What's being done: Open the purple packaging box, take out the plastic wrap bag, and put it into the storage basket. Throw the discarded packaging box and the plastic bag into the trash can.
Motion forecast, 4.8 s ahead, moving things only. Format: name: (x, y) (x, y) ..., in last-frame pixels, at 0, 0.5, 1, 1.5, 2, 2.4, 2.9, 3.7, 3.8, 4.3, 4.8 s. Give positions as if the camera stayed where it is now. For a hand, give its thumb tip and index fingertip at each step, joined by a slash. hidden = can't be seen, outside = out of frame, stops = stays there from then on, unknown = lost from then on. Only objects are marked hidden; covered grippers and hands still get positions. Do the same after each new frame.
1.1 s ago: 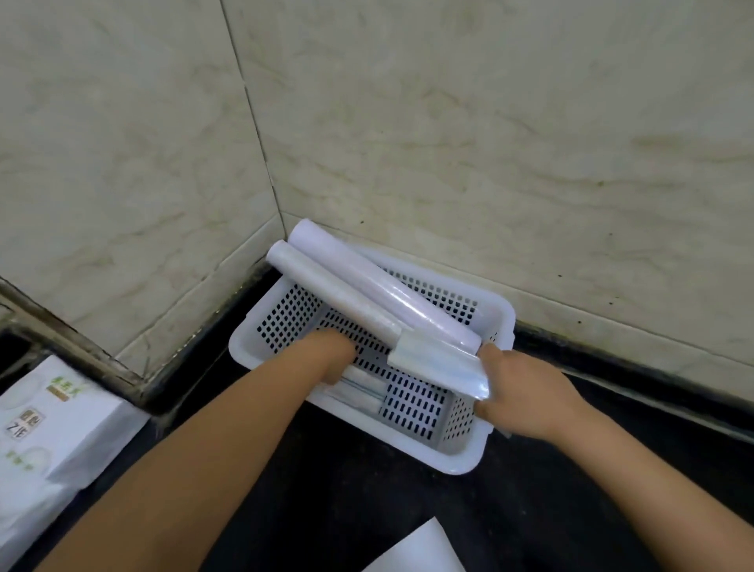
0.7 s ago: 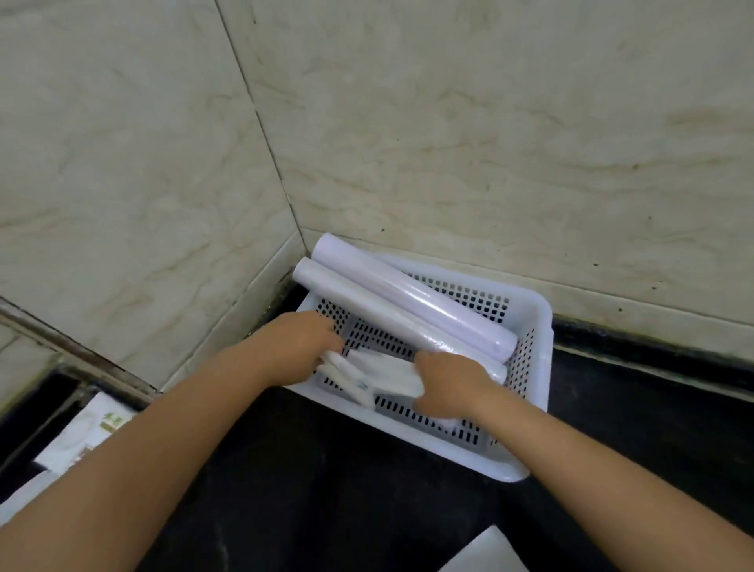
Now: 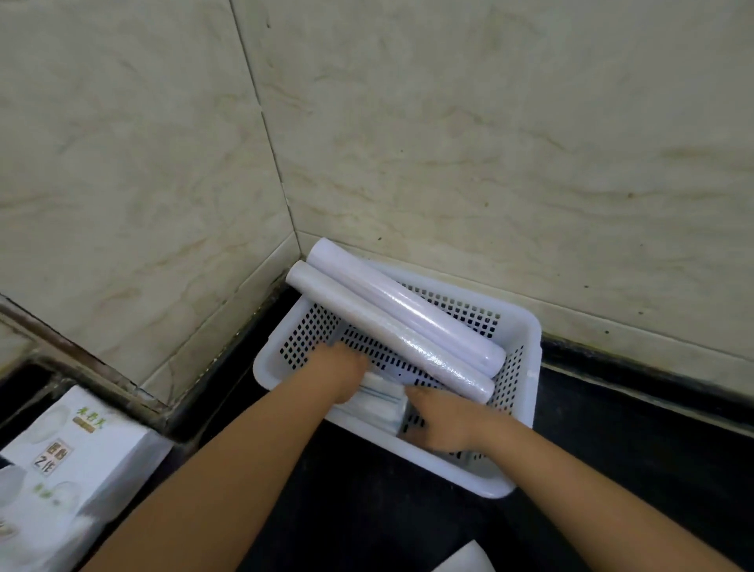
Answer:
folded bundle of clear plastic bags: (384, 384) (369, 362) (369, 362) (369, 362) hidden hidden hidden hidden hidden hidden hidden
folded bundle of plastic bags with blue stripe: (372, 405) (365, 367) (361, 355) (361, 355) (361, 355) (361, 355) hidden hidden hidden hidden hidden
white paper label sheet: (467, 560) (467, 560) (467, 560) outside outside outside hidden hidden hidden hidden hidden
left hand: (342, 376)/(356, 356) (367, 420)/(387, 386) outside outside outside outside unknown
right hand: (404, 432)/(403, 409) (443, 453)/(433, 421) outside outside outside outside unknown

